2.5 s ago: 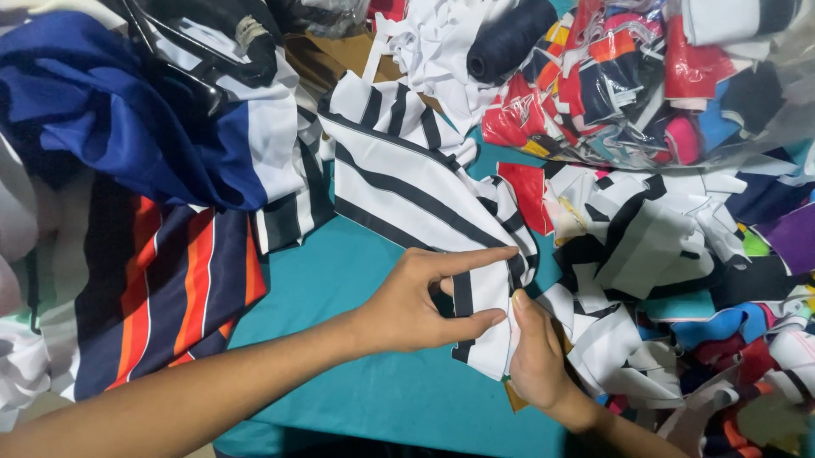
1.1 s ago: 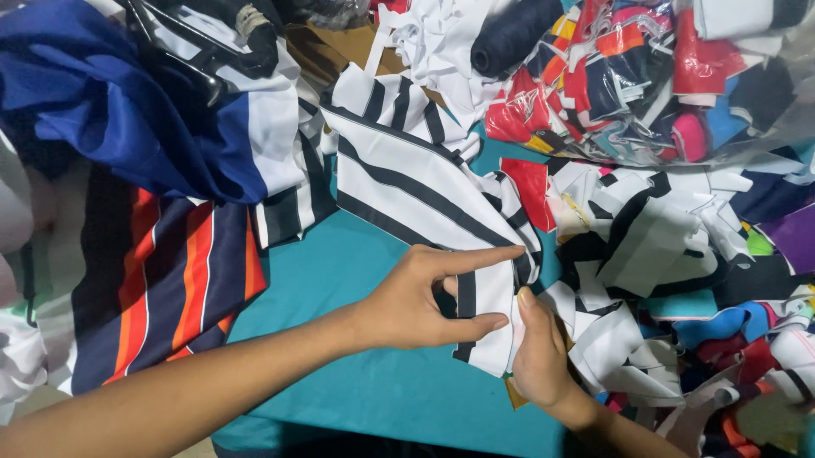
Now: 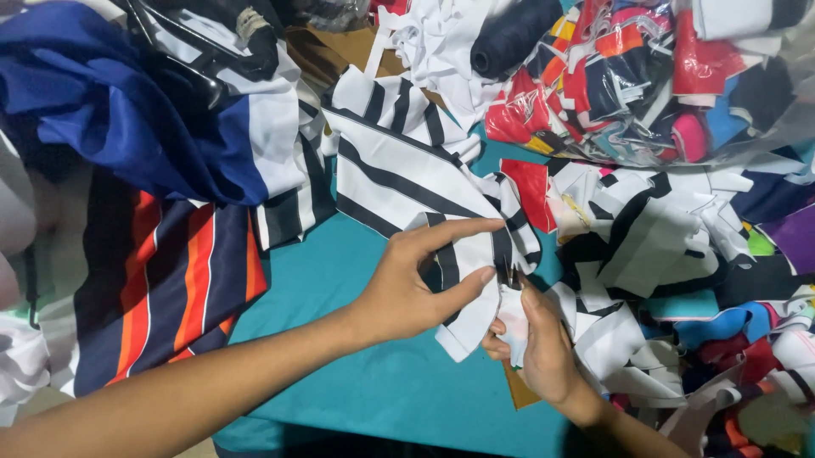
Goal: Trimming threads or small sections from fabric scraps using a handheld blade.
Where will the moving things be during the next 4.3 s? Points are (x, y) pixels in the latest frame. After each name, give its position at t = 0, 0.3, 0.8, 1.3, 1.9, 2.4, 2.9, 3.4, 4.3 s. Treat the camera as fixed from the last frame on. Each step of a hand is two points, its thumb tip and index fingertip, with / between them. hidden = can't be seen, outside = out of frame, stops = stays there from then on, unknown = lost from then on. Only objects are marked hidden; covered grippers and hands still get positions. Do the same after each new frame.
white-handled thread snips: (513, 295) (516, 288) (532, 293) (514, 293) (504, 302) stops
left hand: (490, 269)/(501, 226) (479, 253)/(485, 211) (497, 282)/(497, 215) (487, 261)/(489, 214) (488, 273)/(493, 223) (492, 284)/(492, 227) (489, 283)/(493, 230) (488, 283)/(494, 233) (485, 287)/(490, 239)
right hand: (524, 287)/(485, 297) (522, 289)/(491, 290) (493, 290)/(507, 303) (509, 299)/(488, 291) (494, 309)/(485, 292) (492, 308)/(489, 301) stops

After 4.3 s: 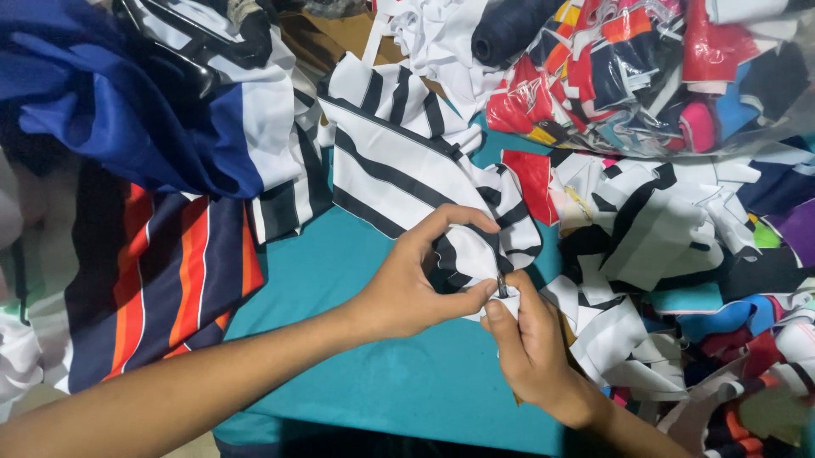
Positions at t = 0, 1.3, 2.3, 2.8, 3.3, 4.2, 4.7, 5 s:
white-handled thread snips: (506, 296) (507, 297) (508, 297) (521, 289) (521, 289) (510, 290) stops
left hand: (489, 280)/(494, 231) (492, 285)/(494, 236) (492, 286)/(495, 235) (491, 258)/(483, 222) (501, 274)/(509, 251) (496, 270)/(489, 251) stops
right hand: (494, 304)/(491, 299) (498, 303)/(493, 305) (498, 300)/(497, 309) (491, 292)/(499, 292) (493, 285)/(498, 294) (503, 295)/(491, 276) stops

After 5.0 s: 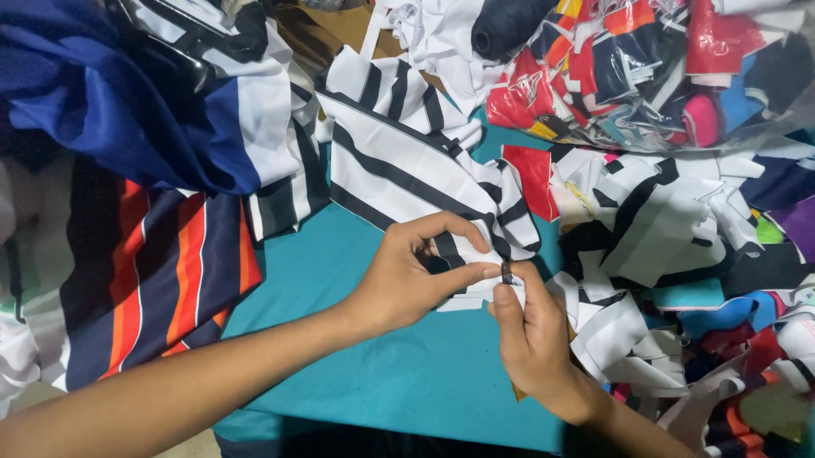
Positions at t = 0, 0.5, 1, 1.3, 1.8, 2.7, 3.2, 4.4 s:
white-handled thread snips: (509, 282) (515, 278) (522, 283) (525, 279) (507, 284) (526, 278) (508, 284) (511, 285)
left hand: (494, 266)/(486, 252) (493, 258)/(480, 241) (498, 273)/(503, 236) (500, 266)/(505, 243) (491, 254)/(491, 239) (494, 261)/(493, 214) (494, 266)/(488, 216) (494, 273)/(491, 224)
right hand: (500, 288)/(488, 278) (511, 285)/(502, 268) (492, 280)/(505, 293) (493, 277)/(502, 288) (505, 294)/(494, 280) (497, 275)/(507, 286) (504, 292)/(494, 268) (504, 295)/(495, 284)

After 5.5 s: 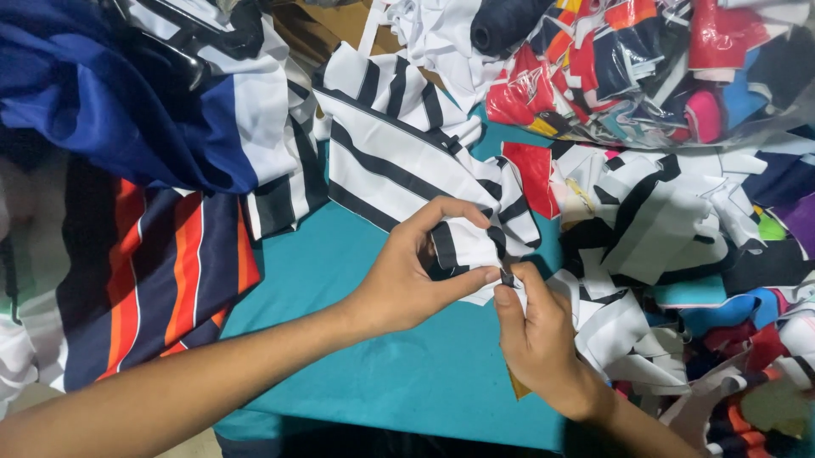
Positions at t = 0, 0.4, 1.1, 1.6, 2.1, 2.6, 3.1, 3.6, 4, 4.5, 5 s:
left hand: (494, 268)/(486, 226) (494, 271)/(481, 227) (494, 268)/(479, 225) (494, 271)/(479, 228) (495, 271)/(478, 231) (495, 273)/(473, 237) stops

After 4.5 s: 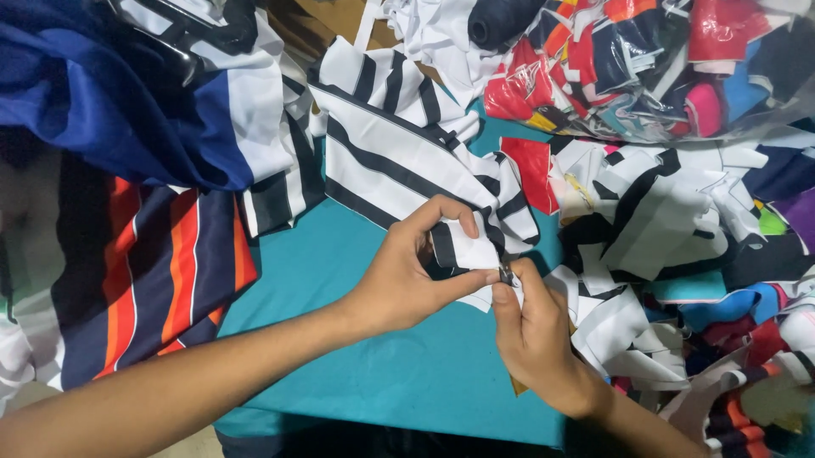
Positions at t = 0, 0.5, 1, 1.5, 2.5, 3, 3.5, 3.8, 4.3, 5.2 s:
white-handled thread snips: (509, 281) (511, 281) (530, 271) (527, 273) (513, 276) stops
left hand: (496, 273)/(470, 237) (497, 271)/(470, 238) (487, 243)/(467, 220) (496, 255)/(497, 206) (494, 262)/(476, 220) (493, 264)/(473, 225) (495, 263)/(467, 229) (498, 266)/(466, 229) (497, 268)/(464, 234) (496, 269)/(457, 237)
right hand: (500, 286)/(497, 289) (503, 287)/(497, 290) (498, 270)/(508, 270) (493, 267)/(503, 280) (504, 282)/(498, 265) (504, 281)/(499, 270) (504, 281)/(497, 268) (503, 283)/(497, 271) stops

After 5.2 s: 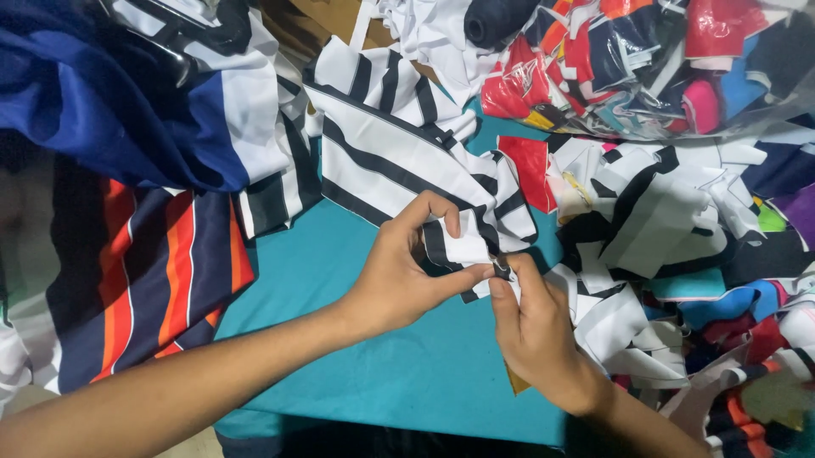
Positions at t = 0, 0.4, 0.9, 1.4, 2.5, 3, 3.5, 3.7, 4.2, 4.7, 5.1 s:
white-handled thread snips: (506, 275) (506, 275) (506, 274) (507, 274) (508, 277) (508, 277) (509, 277) (516, 274) (532, 272) stops
left hand: (492, 269)/(453, 237) (493, 269)/(452, 237) (492, 268)/(450, 238) (491, 268)/(451, 240) (495, 270)/(448, 248) (495, 269)/(447, 248) (495, 271)/(445, 252) (494, 263)/(444, 238) (474, 222)/(479, 214) (485, 242)/(495, 215) (492, 255)/(494, 217)

